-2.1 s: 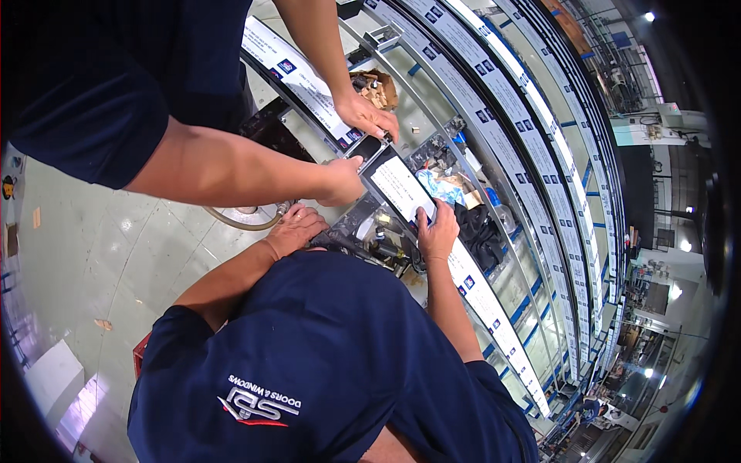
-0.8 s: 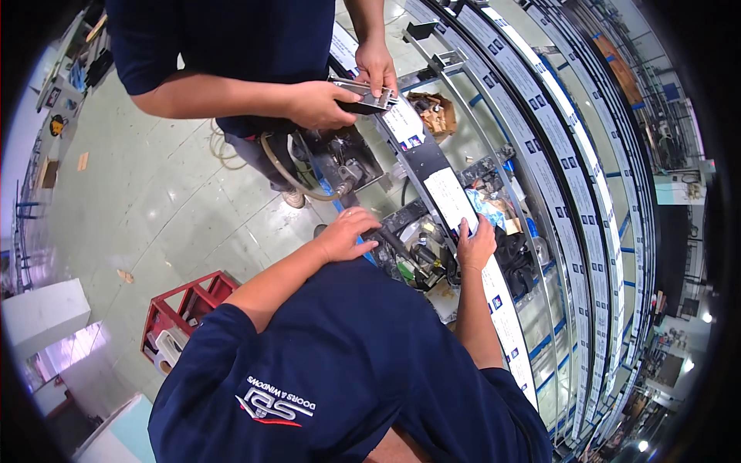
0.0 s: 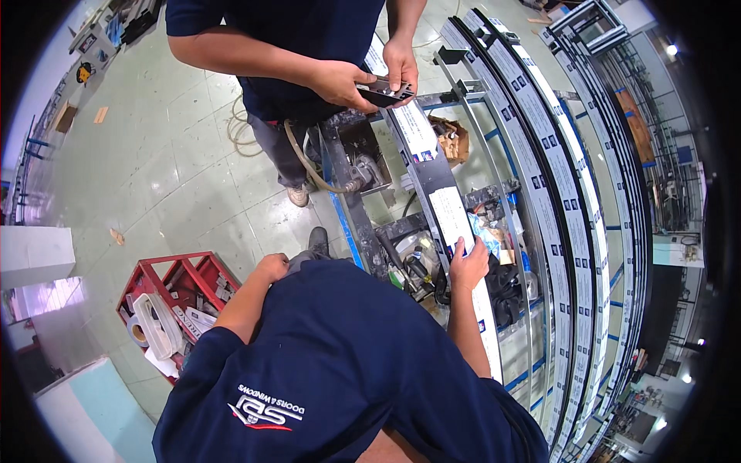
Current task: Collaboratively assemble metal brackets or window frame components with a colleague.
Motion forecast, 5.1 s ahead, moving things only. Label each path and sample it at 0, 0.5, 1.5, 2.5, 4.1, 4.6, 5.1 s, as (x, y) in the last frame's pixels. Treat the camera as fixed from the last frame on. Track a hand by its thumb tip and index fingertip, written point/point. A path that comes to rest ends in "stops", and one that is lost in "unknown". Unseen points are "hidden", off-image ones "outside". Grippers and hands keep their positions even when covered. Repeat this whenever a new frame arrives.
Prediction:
short black aluminium profile piece: (387, 94) (387, 94) (387, 94) (383, 110) (485, 211) (425, 146) (384, 113)
mallet with black handle: (395, 260) (395, 260) (395, 260) (331, 231) (382, 251) stops
left hand: (289, 265)/(286, 263) (287, 264)/(286, 260) (376, 264)/(381, 256) (305, 253)/(299, 253) (351, 251)/(346, 242) (366, 253)/(363, 238) (365, 244)/(363, 228)
right hand: (461, 240)/(478, 237) (460, 240)/(478, 237) (459, 240)/(477, 236) (401, 102)/(380, 102) (499, 206)/(482, 194) (448, 134)/(432, 134) (429, 157)/(423, 156)

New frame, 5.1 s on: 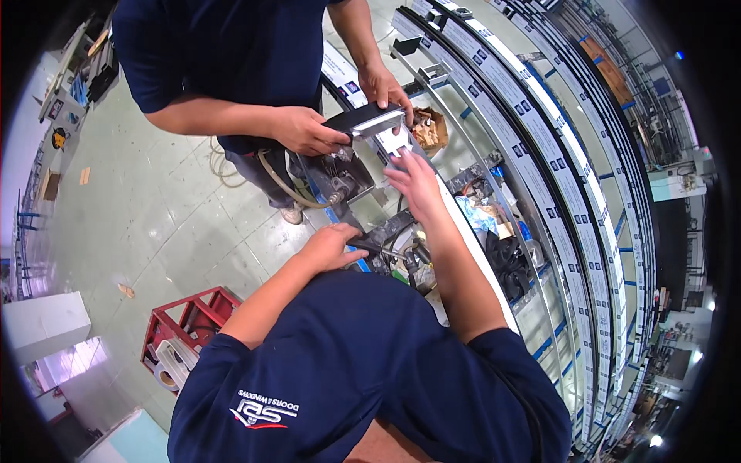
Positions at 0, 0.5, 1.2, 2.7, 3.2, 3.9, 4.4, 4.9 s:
left hand: (364, 250)/(359, 236) (343, 230)/(349, 221) (345, 238)/(355, 211) (268, 285)/(265, 276) (273, 281)/(271, 275) (278, 269)/(277, 264) (286, 266)/(283, 262) (287, 268)/(283, 262)
right hand: (407, 153)/(402, 153) (478, 241)/(486, 240) (480, 243)/(485, 243) (470, 236)/(478, 238) stops

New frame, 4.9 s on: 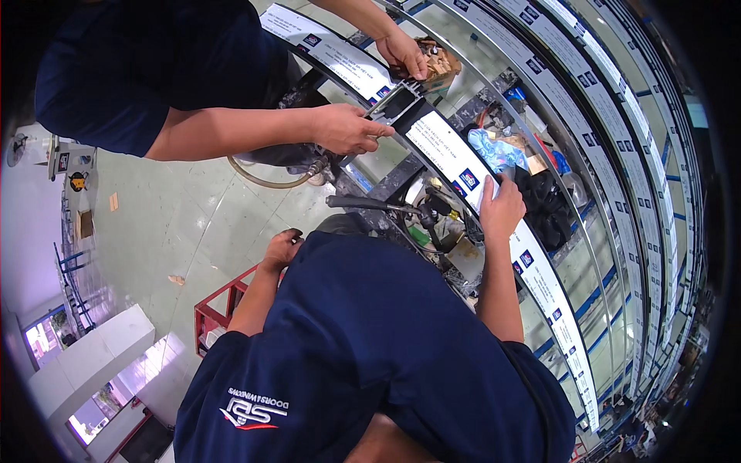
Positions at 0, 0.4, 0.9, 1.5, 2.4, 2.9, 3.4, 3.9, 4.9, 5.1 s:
left hand: (304, 241)/(300, 235) (303, 239)/(301, 233) (306, 243)/(302, 238) (307, 241)/(305, 235) (380, 167)/(369, 138) (382, 139)/(369, 125) (384, 141)/(369, 119) (381, 139)/(370, 120) (390, 140)/(373, 116) (390, 139)/(373, 114)
right hand: (489, 179)/(501, 176) (486, 174)/(498, 173) (486, 173)/(499, 172) (486, 173)/(499, 173) (394, 137)/(428, 86) (394, 132)/(434, 88) (391, 121)/(406, 109) (386, 128)/(398, 116) (428, 104)/(445, 98) (430, 100)/(446, 100)

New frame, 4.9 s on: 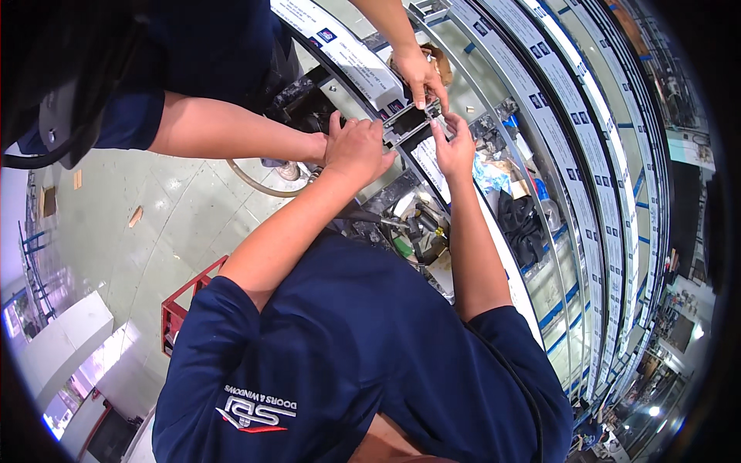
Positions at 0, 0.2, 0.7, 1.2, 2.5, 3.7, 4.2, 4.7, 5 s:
short black aluminium profile piece: (409, 123) (408, 123) (405, 123) (406, 124) (428, 119) (419, 114) (417, 112) (406, 122) (407, 123)
left hand: (392, 154)/(376, 127) (392, 153)/(376, 125) (391, 151)/(376, 123) (392, 152)/(377, 125) (406, 153)/(389, 124) (400, 148)/(388, 127) (410, 148)/(390, 116) (394, 154)/(374, 121) (392, 154)/(374, 121)
right hand: (431, 122)/(447, 118) (432, 117)/(445, 118) (427, 112)/(437, 111) (429, 113)/(438, 112) (456, 104)/(451, 112) (453, 97)/(448, 105) (452, 98)/(450, 104) (434, 106)/(440, 105) (434, 107)/(441, 105)

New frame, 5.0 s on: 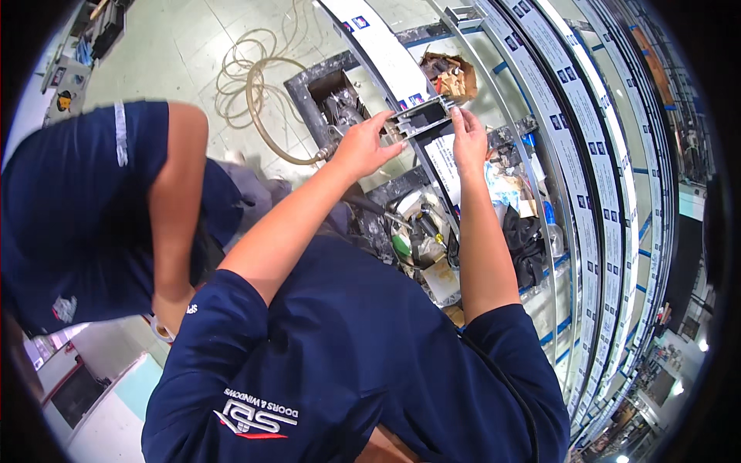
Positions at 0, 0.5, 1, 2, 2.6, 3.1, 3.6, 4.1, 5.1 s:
left hand: (402, 145)/(389, 111) outside unknown
right hand: (451, 107)/(458, 108) (408, 149)/(402, 144) (162, 409)/(188, 372) (139, 131)/(171, 133) (202, 131)/(228, 132) (299, 142)/(314, 145) (322, 167)/(335, 167) (320, 180)/(332, 178) (346, 205)/(343, 201)

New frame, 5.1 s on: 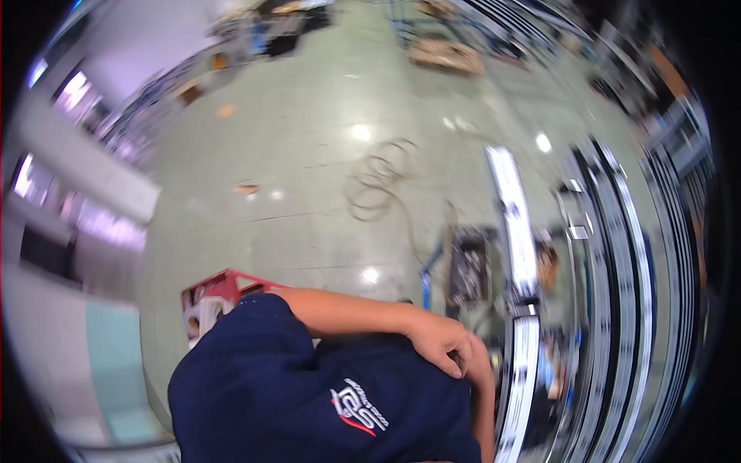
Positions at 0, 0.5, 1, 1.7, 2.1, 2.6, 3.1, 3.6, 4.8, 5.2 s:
left hand: (455, 380)/(456, 378) (361, 333)/(370, 326) (396, 325)/(404, 317) (502, 325)/(518, 291) (407, 326)/(400, 318) (414, 335)/(399, 329) (501, 319)/(506, 281) (499, 312)/(500, 287) (484, 329)/(492, 288) (485, 323)/(493, 287)
right hand: (450, 341)/(446, 337) (450, 365)/(432, 350) (468, 354)/(474, 339) (536, 318)/(547, 312) (538, 317)/(542, 313) (522, 315)/(549, 306) (515, 313)/(547, 302) (512, 313)/(539, 300) (519, 310)/(542, 301) (534, 312)/(551, 308)

